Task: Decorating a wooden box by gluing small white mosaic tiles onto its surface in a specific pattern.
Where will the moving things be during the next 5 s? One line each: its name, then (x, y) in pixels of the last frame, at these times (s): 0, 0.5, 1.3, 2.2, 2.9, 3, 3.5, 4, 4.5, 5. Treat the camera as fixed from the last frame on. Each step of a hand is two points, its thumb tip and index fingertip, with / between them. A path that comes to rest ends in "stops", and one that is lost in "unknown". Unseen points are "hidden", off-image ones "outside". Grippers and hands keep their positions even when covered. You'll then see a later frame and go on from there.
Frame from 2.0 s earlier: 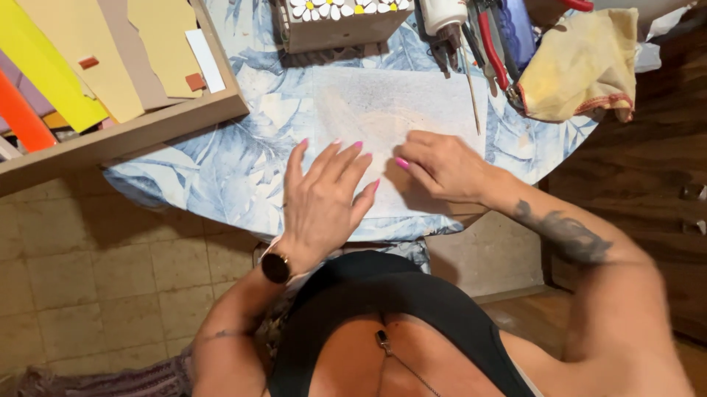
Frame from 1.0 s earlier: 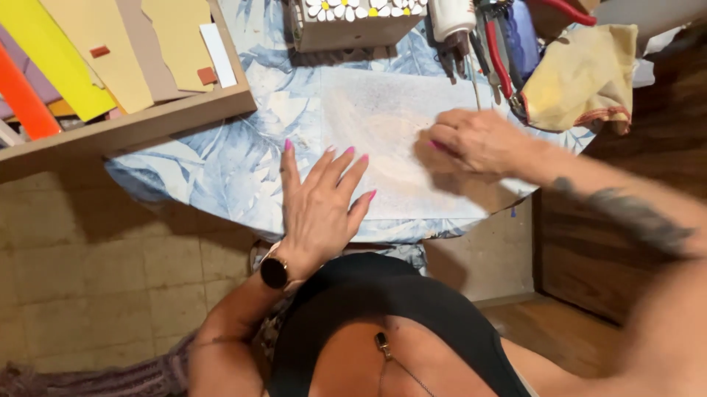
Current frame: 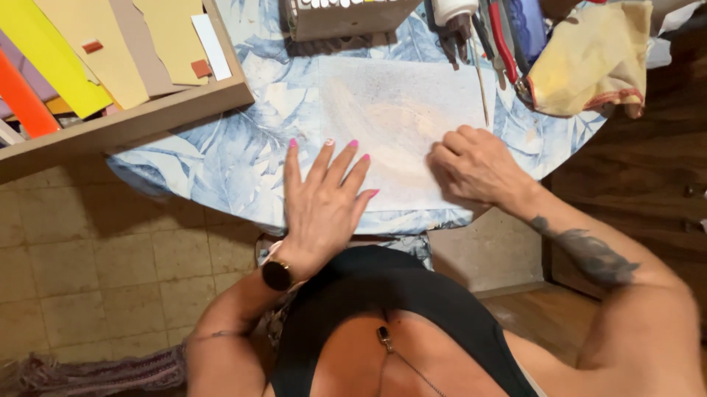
left hand: (377, 188)/(368, 159) (358, 201)/(356, 167) (396, 170)/(396, 153) (364, 198)/(362, 166) (396, 175)/(395, 148) (397, 172)/(398, 149) (395, 188)/(383, 160) (371, 206)/(366, 167) (390, 179)/(382, 145) (402, 174)/(400, 151)
right hand: (432, 161)/(439, 158) (344, 118)/(356, 119) (402, 154)/(406, 166) (345, 97)/(351, 110) (404, 155)/(410, 167) (402, 154)/(408, 168) (433, 157)/(440, 159) (333, 94)/(345, 105) (420, 154)/(424, 159) (405, 161)/(408, 172)

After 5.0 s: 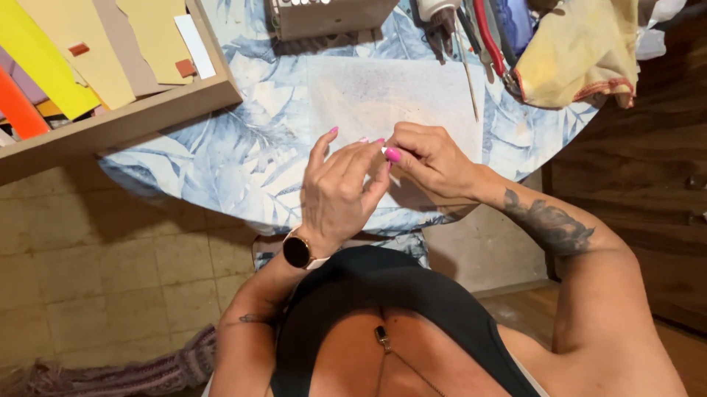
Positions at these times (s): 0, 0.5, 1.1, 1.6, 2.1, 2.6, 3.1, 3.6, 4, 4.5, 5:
left hand: (387, 166)/(384, 143) (369, 202)/(361, 166) (369, 205)/(360, 168) (371, 206)/(361, 167) (383, 165)/(386, 132) (383, 164)/(387, 141) (376, 161)/(383, 148) (360, 187)/(358, 163) (358, 186)/(355, 162) (359, 185)/(355, 162) (381, 159)/(383, 137)
right hand: (390, 153)/(394, 164) (347, 137)/(360, 136) (394, 161)/(404, 159) (436, 169)/(436, 162) (392, 151)/(387, 163) (390, 151)/(389, 161) (391, 147)/(388, 167) (342, 136)/(352, 134) (397, 143)/(402, 141) (438, 137)/(439, 134) (391, 140)/(398, 154)

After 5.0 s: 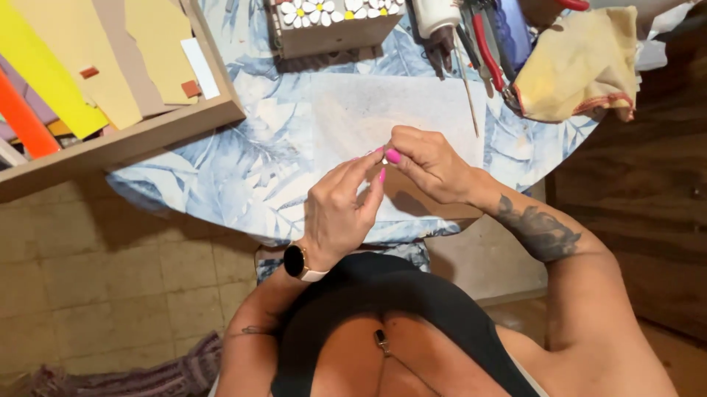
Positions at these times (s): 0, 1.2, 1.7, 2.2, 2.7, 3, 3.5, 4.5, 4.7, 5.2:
small white petal-shaped tile: (384, 161) (380, 155) (378, 143) (378, 142) (390, 150) (386, 157) hidden hidden (384, 158) (376, 159)
left hand: (382, 176)/(383, 155) (363, 162)/(376, 149) (367, 155)/(378, 135) (373, 152)/(383, 129) (388, 154)/(396, 137) (386, 166)/(391, 145) (351, 193)/(350, 167) (355, 196)/(350, 170) (365, 184)/(357, 149) (372, 170)/(377, 147)
right hand: (391, 158)/(398, 170) (380, 155)/(376, 142) (379, 152)/(381, 120) (401, 143)/(404, 137) (396, 145)/(380, 163) (389, 155)/(380, 172) (332, 106)/(347, 118) (445, 162)/(448, 156) (394, 164)/(394, 167) (382, 160)/(388, 175)

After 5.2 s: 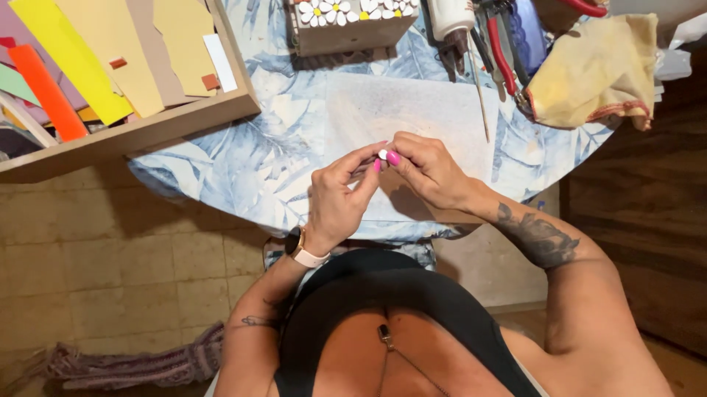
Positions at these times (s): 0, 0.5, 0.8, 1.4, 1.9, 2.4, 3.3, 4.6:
small white petal-shaped tile: (382, 154) (382, 150) (382, 147) (382, 142) (383, 141) (386, 152) (404, 78) (355, 53)
white glue bottle with brown nozzle: (450, 18) (450, 18) (450, 18) (450, 18) (450, 18) (450, 18) (450, 18) outside
left hand: (378, 166)/(384, 143) (363, 177)/(365, 150) (363, 175)/(362, 149) (370, 152)/(382, 128) (371, 151)/(385, 131) (382, 161)/(382, 142) (406, 88)/(400, 74) (357, 58)/(352, 47)
right hand: (388, 156)/(394, 172) (360, 103)/(373, 107) (423, 157)/(426, 156) (385, 141)/(379, 156) (390, 144)/(389, 163) (391, 153)/(390, 150) (419, 9)/outside (448, 11)/outside

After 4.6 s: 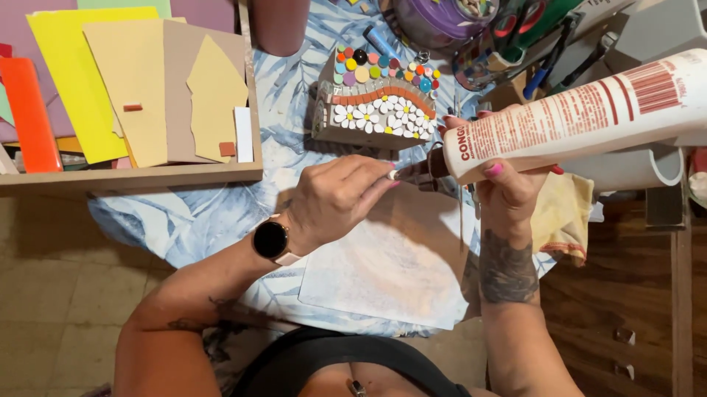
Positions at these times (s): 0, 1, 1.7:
small white petal-shaped tile: (392, 174) (391, 174) (403, 187)
white glue bottle with brown nozzle: (580, 119) (572, 142) (484, 117)
left hand: (393, 178)/(392, 169) (390, 179)/(389, 170) (407, 195)/(397, 188)
right hand: (481, 167)/(500, 113) (476, 181)/(506, 124) (463, 160)/(495, 119)

